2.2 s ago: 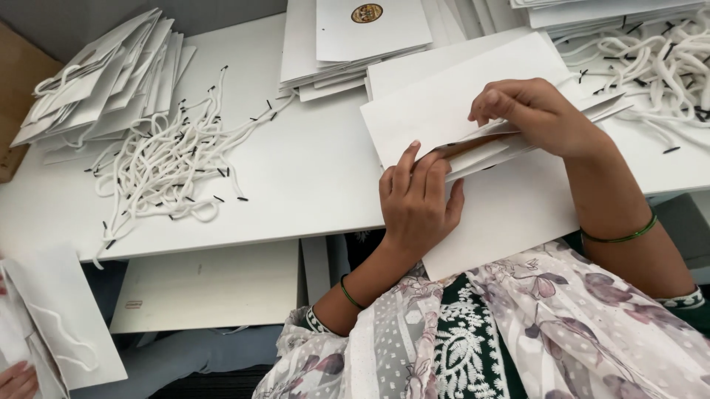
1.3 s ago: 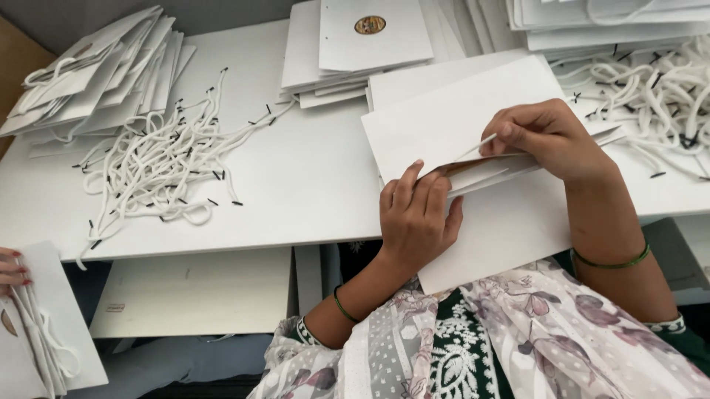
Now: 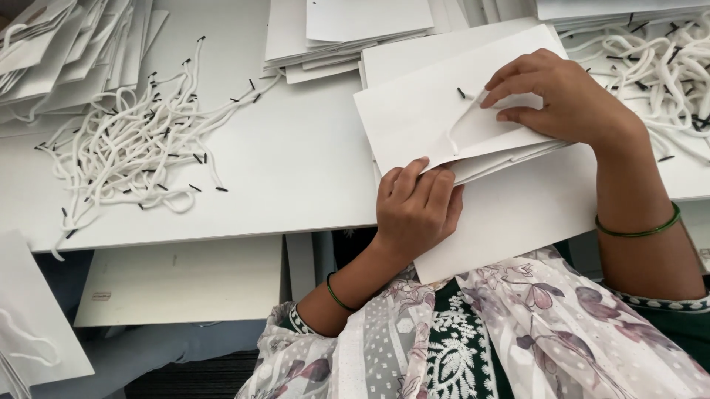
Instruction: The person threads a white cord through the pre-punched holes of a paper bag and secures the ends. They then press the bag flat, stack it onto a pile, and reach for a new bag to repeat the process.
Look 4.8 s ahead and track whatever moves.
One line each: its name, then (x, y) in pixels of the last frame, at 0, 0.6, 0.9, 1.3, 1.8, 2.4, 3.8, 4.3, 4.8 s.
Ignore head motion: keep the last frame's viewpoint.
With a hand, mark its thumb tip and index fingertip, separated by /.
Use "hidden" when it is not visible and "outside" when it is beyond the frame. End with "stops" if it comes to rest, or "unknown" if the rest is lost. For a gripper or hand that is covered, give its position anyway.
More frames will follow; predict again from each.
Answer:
white cord with black tips: (466, 113) (469, 120) (470, 119) (490, 107) (506, 113) (518, 134) (513, 135) (515, 128) (518, 130)
right hand: (505, 118)/(489, 105) (486, 103)/(470, 95) (491, 102)/(483, 99) (515, 82)/(505, 83) (530, 101)/(522, 96) (571, 115)/(568, 105) (586, 128)/(559, 136) (565, 125)/(557, 120) (587, 122)/(578, 101)

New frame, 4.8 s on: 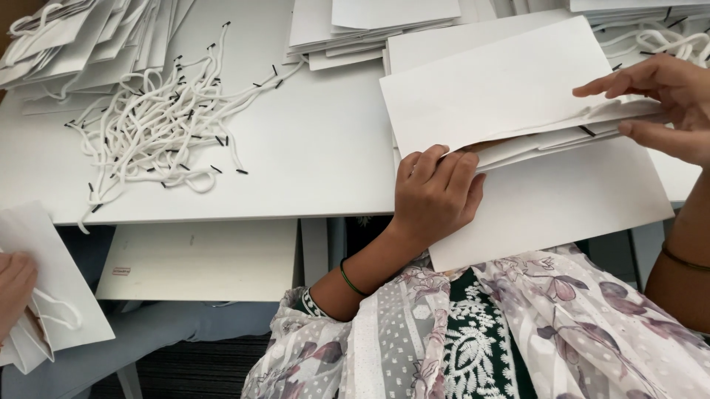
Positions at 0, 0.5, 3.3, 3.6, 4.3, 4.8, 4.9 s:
white paper bag with round logo: (521, 142) (521, 139) (537, 145) (538, 147) (529, 143) stops
left hand: (478, 173)/(472, 159) (478, 173)/(471, 159) (458, 165)/(453, 127) (459, 165)/(455, 127) (456, 165)/(452, 127) (460, 163)/(454, 124) (460, 161)/(455, 123)
right hand: (617, 117)/(609, 94) (617, 96)/(607, 105) unknown

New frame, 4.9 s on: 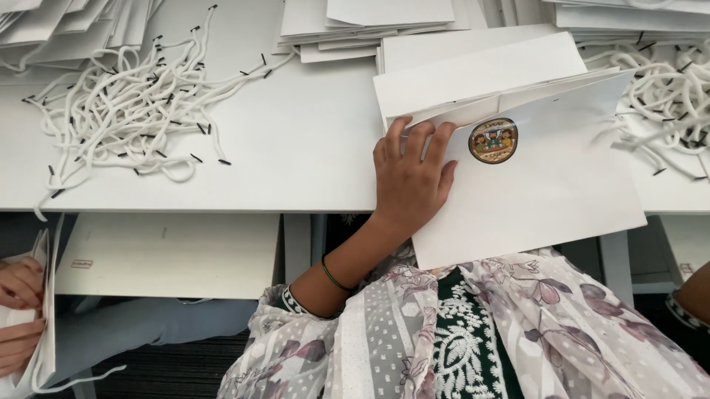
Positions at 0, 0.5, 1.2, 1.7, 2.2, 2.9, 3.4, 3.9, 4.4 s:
white paper bag with round logo: (519, 150) (519, 144) (524, 126) (514, 145) (518, 138) (528, 150) (527, 150) (533, 135) (526, 136)
white cord with black tips: hidden (498, 164) (459, 187) (468, 191) (454, 191) (453, 199) stops

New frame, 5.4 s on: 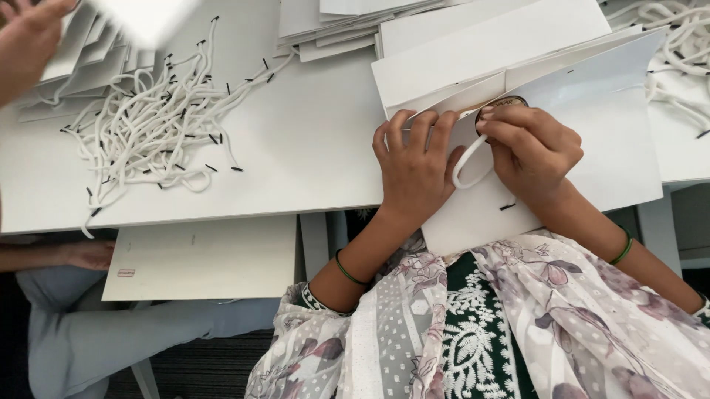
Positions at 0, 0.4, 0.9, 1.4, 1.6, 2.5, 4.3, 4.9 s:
white paper bag with round logo: (532, 111) (532, 112) (534, 114) (536, 115) (538, 118) (535, 117) (535, 134) (526, 137)
white cord with black tips: (458, 177) (458, 181) (458, 185) (458, 186) (460, 188) (460, 187) (545, 141) (531, 180)
left hand: (459, 146)/(452, 113) (456, 146)/(452, 113) (452, 144)/(455, 117) (456, 149)/(455, 123) (454, 149)/(450, 123) stops
right hand: (489, 117)/(485, 122) (476, 116)/(480, 123) (471, 123)/(480, 130) (475, 121)/(480, 119) (467, 122)/(463, 115) (475, 122)/(465, 116) (655, 97)/(644, 98) (585, 90)/(584, 83)

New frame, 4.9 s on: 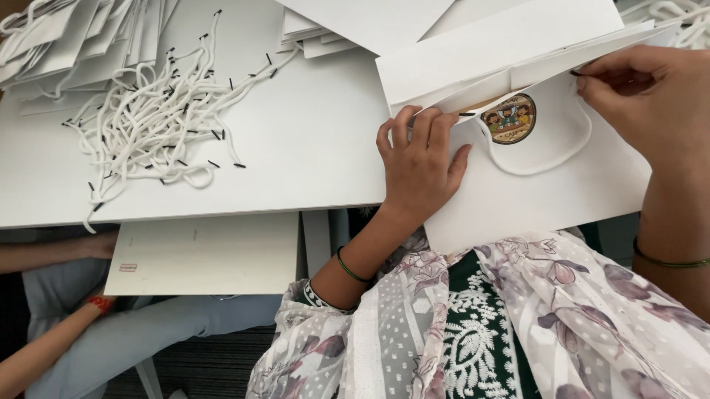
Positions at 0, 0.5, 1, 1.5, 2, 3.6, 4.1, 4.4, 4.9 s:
white paper bag with round logo: (530, 127) (524, 127) (529, 125) (527, 123) (532, 125) (537, 84) outside outside outside
left hand: (464, 149)/(453, 116) (462, 149)/(451, 117) (462, 149)/(451, 117) (463, 151)/(452, 119) (462, 152)/(451, 120) (395, 103)/(386, 95) (447, 123)/(407, 81) (441, 123)/(417, 87) (439, 129)/(415, 93)
right hand: (591, 80)/(590, 73) (586, 78)/(594, 63) (588, 82)/(592, 76) (594, 83)/(619, 76) (612, 73)/(614, 81) unknown

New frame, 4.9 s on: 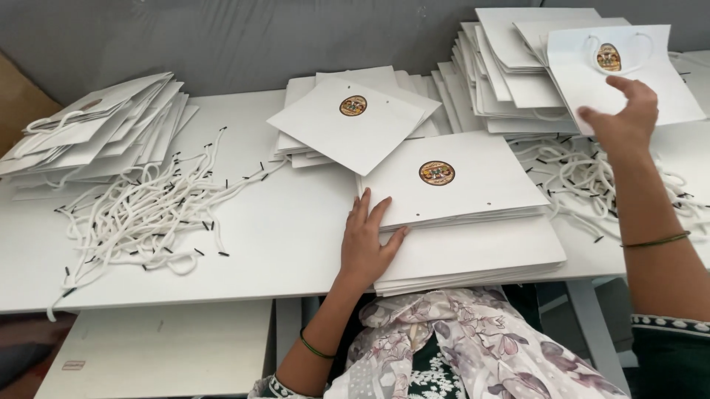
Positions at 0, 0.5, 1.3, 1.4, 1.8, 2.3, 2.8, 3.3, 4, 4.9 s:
white paper bag with round logo: (621, 78) (622, 67) (560, 91) (560, 91) (560, 91) (560, 91) (560, 91) (560, 91) (560, 91) hidden
white cord with black tips: hidden hidden hidden hidden (596, 154) (537, 127) (492, 165) (471, 171) (470, 180) (468, 182)
white paper bag with round logo: (449, 177) (449, 177) (449, 177) (449, 177) (449, 177) (456, 180) (463, 194) (457, 187) (461, 189) (465, 189)
left hand: (406, 230)/(388, 200) (404, 230)/(384, 200) (402, 235)/(387, 209) (402, 236)/(388, 212) (404, 224)/(391, 208) (398, 223)/(400, 218) (416, 250)/(414, 241) (415, 233)/(419, 230) stops
right hand: (579, 110)/(605, 79) (567, 99)/(557, 88) (528, 125)/(543, 93) (551, 141)/(558, 116) (590, 164)/(592, 151) (560, 104)/(554, 106) (506, 204)/(500, 193) (465, 210)/(462, 205) (442, 230)/(433, 225) (435, 241)/(439, 225)

